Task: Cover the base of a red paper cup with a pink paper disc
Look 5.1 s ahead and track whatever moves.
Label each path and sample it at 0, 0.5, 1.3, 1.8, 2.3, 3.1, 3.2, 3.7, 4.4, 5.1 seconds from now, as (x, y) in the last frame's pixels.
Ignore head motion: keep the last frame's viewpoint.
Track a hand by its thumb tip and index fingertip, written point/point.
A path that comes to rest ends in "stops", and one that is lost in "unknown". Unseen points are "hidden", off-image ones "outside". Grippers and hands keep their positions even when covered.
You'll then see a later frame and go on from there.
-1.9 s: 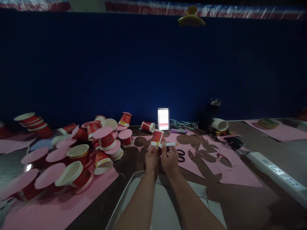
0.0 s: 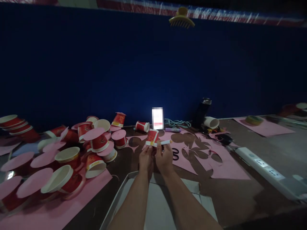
white glue tube: (165, 142) (165, 143) (166, 143) (164, 143) (164, 143) (164, 142) (164, 142) (165, 139) (162, 138) (162, 137)
right hand: (159, 144)/(157, 142) (160, 143)/(157, 142) (161, 143)/(158, 141) (159, 143)/(156, 141) (159, 143)/(156, 141) (158, 143)/(156, 142) (159, 143)/(156, 142) (158, 143)/(157, 145) (157, 143)/(157, 148) (157, 143)/(158, 149)

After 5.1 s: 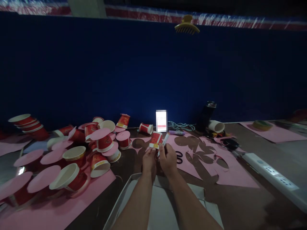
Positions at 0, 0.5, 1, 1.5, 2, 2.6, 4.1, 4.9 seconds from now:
white glue tube: (166, 139) (174, 141) (171, 143) (170, 145) stops
right hand: (161, 145)/(161, 151) (168, 143)/(166, 145) (165, 144)/(163, 144) (164, 144)/(162, 143) stops

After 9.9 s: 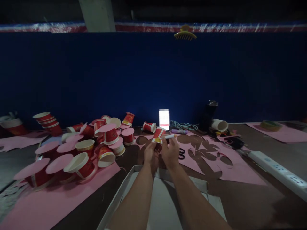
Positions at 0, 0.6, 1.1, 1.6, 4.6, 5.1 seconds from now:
white glue tube: (169, 137) (177, 136) (172, 137) (168, 137) (173, 146) (173, 146)
right hand: (164, 137)/(163, 138) (170, 135)/(167, 133) (166, 137)/(163, 136) (163, 138)/(162, 138) (162, 140)/(164, 143) unknown

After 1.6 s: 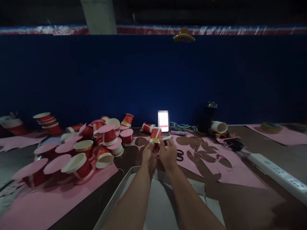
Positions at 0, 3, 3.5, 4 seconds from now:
white glue tube: (166, 138) (172, 147) stops

